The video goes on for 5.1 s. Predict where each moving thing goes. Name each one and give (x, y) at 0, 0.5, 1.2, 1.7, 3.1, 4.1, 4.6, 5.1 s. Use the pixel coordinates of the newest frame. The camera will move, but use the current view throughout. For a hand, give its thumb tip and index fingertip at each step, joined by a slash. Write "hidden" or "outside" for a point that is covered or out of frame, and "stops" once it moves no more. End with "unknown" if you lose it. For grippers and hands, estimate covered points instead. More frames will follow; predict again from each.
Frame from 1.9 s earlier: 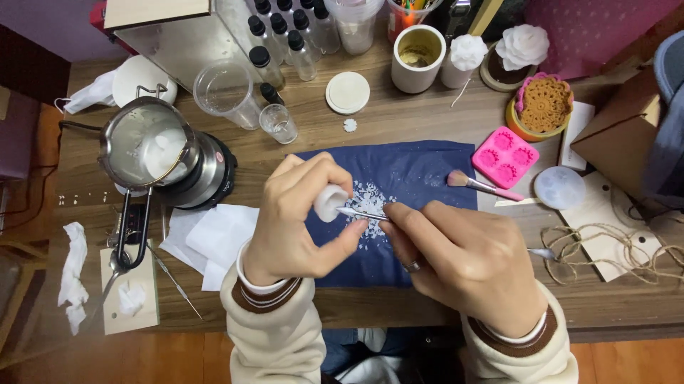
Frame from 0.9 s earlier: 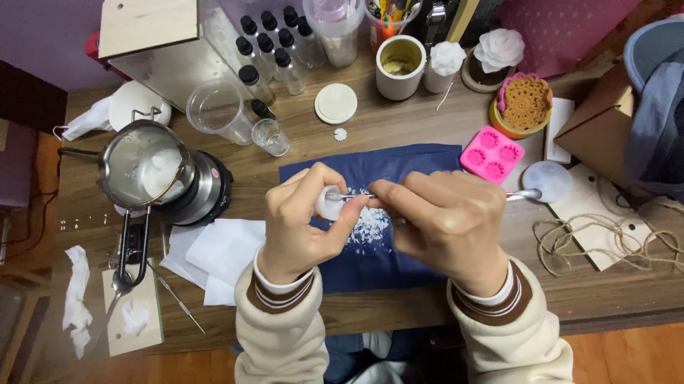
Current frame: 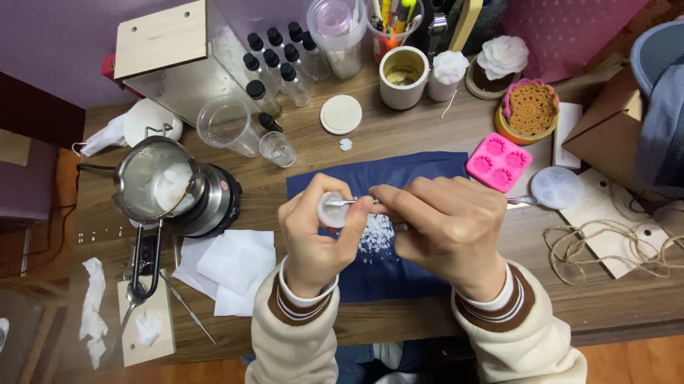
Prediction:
small white wax cup: (332, 209) (327, 221) (307, 229) (345, 225) (350, 237) (347, 229) (328, 232) (319, 259)
long metal spatula spoon: (361, 202) (360, 205) (393, 218) (387, 223) (370, 226) (380, 218) (393, 214) (391, 223)
left hand: (365, 196)/(349, 209) (361, 203)/(343, 216) (350, 202)/(340, 214) (388, 217)/(356, 220) (393, 217)/(359, 236) (380, 205)/(357, 237) (374, 229)/(348, 241) (371, 226)/(362, 219)
right hand: (401, 187)/(374, 190) (395, 198)/(371, 196) (424, 214)/(407, 197) (415, 212)/(408, 211) (424, 207)/(398, 215) (407, 194)/(397, 200) (403, 212)/(405, 193) (407, 223)/(401, 202)

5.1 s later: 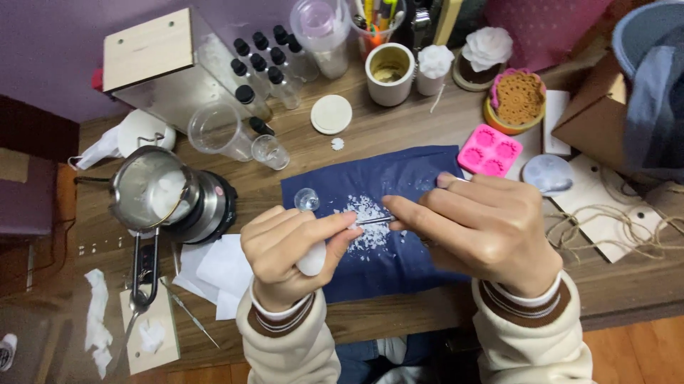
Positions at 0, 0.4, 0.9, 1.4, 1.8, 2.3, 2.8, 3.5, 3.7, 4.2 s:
small white wax cup: (311, 258) (278, 239) (300, 233) (327, 237) (325, 248) (314, 253) (308, 248) (281, 246) (274, 229) (294, 240)
long metal spatula spoon: (379, 220) (384, 215) (354, 230) (345, 226) (342, 237) (333, 244) (325, 246) (340, 245) (365, 221) (364, 212)
left hand: (361, 223)/(352, 217) (315, 205)/(314, 206) (347, 227)/(322, 224) (357, 236)/(343, 229) (346, 233)/(334, 241) (330, 197)/(322, 243) (292, 197)/(311, 236) (288, 190)/(293, 229) (313, 193)/(295, 217) (348, 214)/(342, 210)
right hand: (394, 218)/(387, 198) (420, 184)/(392, 195) (403, 228)/(355, 212) (370, 231)/(351, 215) (367, 250)/(354, 226) (348, 252)/(351, 243) (335, 251)/(340, 243) (343, 247)/(353, 241) (368, 214)/(380, 214) (370, 208)/(385, 200)

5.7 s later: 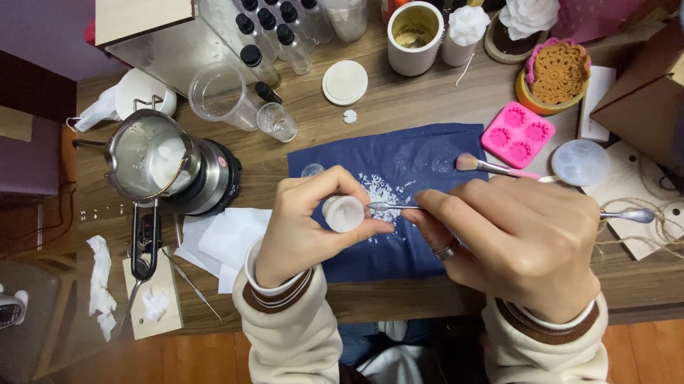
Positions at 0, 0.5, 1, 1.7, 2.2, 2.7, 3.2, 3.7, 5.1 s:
small white wax cup: (344, 213) (339, 205) (334, 209) (343, 209) (354, 211) (336, 204) (342, 213) (348, 212) (333, 184)
long metal spatula spoon: (402, 207) (386, 209) (380, 217) (389, 207) (384, 212) (365, 199) (380, 210) (383, 201) (379, 192)
left hand: (393, 228)/(358, 212) (368, 206)/(371, 197) (382, 196)/(344, 202) (389, 195)/(350, 204) (392, 191)/(356, 206) (371, 185)/(343, 207) (393, 217)/(350, 215) (384, 202)/(357, 211) (351, 200)/(349, 162)
right hand: (412, 202)/(428, 196) (399, 208)/(406, 196) (402, 217)/(401, 210) (407, 212)/(405, 197) (414, 216)/(421, 213) (400, 185)/(400, 204) (417, 212)/(399, 205) (428, 184)/(414, 199) (395, 195)/(402, 185)

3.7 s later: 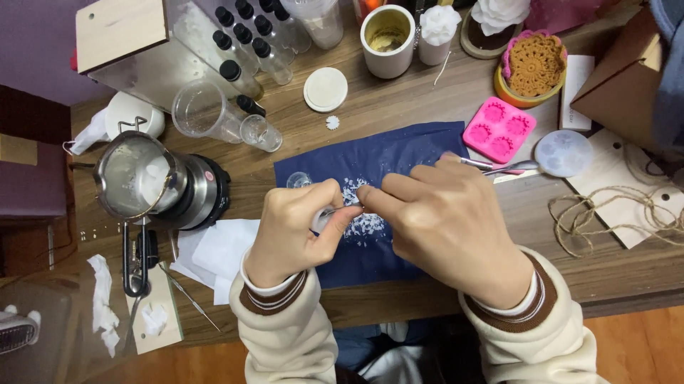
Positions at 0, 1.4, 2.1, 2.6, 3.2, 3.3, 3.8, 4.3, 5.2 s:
small white wax cup: (322, 220) (297, 194) (314, 193) (316, 189) (309, 182) (309, 188) (286, 181) (288, 188) (295, 192)
long metal spatula spoon: (353, 207) (346, 198) (356, 203) (360, 189) (344, 180) (344, 182) (344, 205) (348, 203) (343, 195)
left hand: (356, 207)/(330, 218) (313, 210)/(312, 172) (360, 211)/(325, 185) (362, 193)/(326, 175) (345, 176)/(318, 181) (344, 179)/(317, 190) (348, 218)/(301, 174) (343, 214)/(303, 179) (338, 195)/(305, 183)
right hand: (396, 187)/(382, 203) (362, 201)/(368, 190) (411, 226)/(369, 190) (399, 208)/(368, 175) (377, 183)/(364, 176) (390, 190)/(362, 179) (393, 217)/(361, 193) (393, 218)/(364, 185) (361, 204)/(377, 208)

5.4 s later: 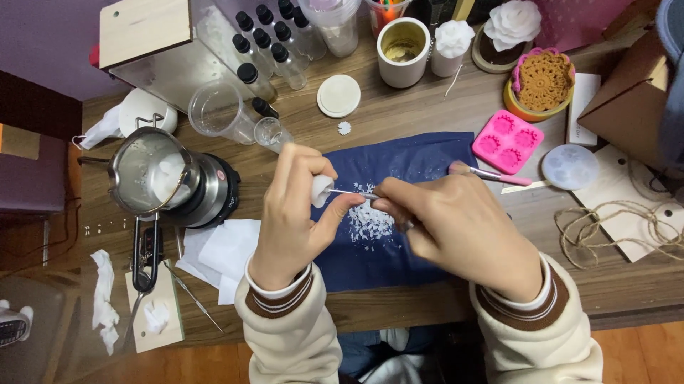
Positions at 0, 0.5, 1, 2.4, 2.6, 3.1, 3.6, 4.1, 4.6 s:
small white wax cup: (321, 191) (337, 186) (323, 208) (335, 194) (338, 195) (337, 209) (329, 214) (327, 204) (318, 204)
long metal spatula spoon: (363, 195) (370, 183) (364, 203) (372, 192) (373, 191) (374, 200) (368, 208) (370, 198) (385, 206)
left hand: (360, 192)/(330, 180) (372, 176)/(343, 185) (362, 198)/(325, 217) (361, 189)/(345, 187) (365, 188)/(346, 192) (368, 204)/(345, 214) (361, 211)/(332, 230) (361, 220)/(331, 193) (344, 209)/(348, 199)
right hand: (389, 209)/(402, 211) (396, 190)/(394, 188) (416, 202)/(379, 198) (405, 198)/(408, 208) (403, 197)/(400, 200) (412, 209)/(405, 206) (394, 208)/(400, 211) (402, 203)/(392, 192) (416, 200)/(407, 197)

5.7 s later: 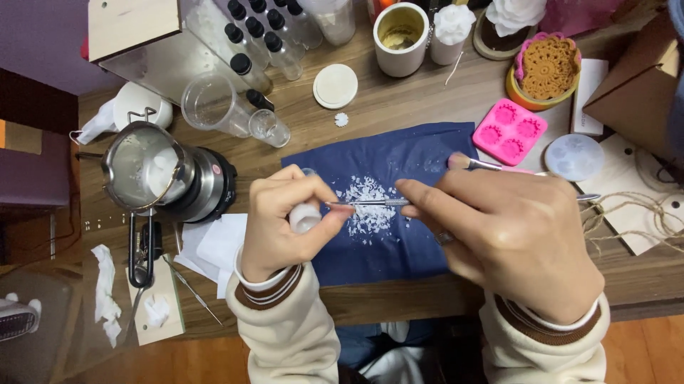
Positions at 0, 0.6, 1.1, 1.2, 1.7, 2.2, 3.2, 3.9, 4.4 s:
small white wax cup: (305, 218) (312, 194) (312, 212) (309, 208) (302, 194) (330, 189) (337, 212) (332, 218) (322, 218)
long metal spatula spoon: (387, 202) (374, 208) (360, 221) (359, 221) (352, 217) (372, 190) (377, 210) (373, 210) (363, 206)
left hand: (352, 210)/(334, 212) (357, 211)/(336, 178) (367, 230)/(331, 202) (365, 231)/(327, 193) (348, 226)/(307, 148) (354, 202)/(347, 170) (379, 214)/(348, 201) (373, 209)/(341, 212) (367, 208)/(335, 222)
right hand: (411, 201)/(407, 180) (421, 203)/(396, 198) (415, 222)/(382, 219) (408, 219)/(383, 212) (402, 232)/(368, 212) (406, 193)/(391, 183) (402, 211)/(411, 220) (395, 198)/(390, 199) (390, 184)/(378, 192)

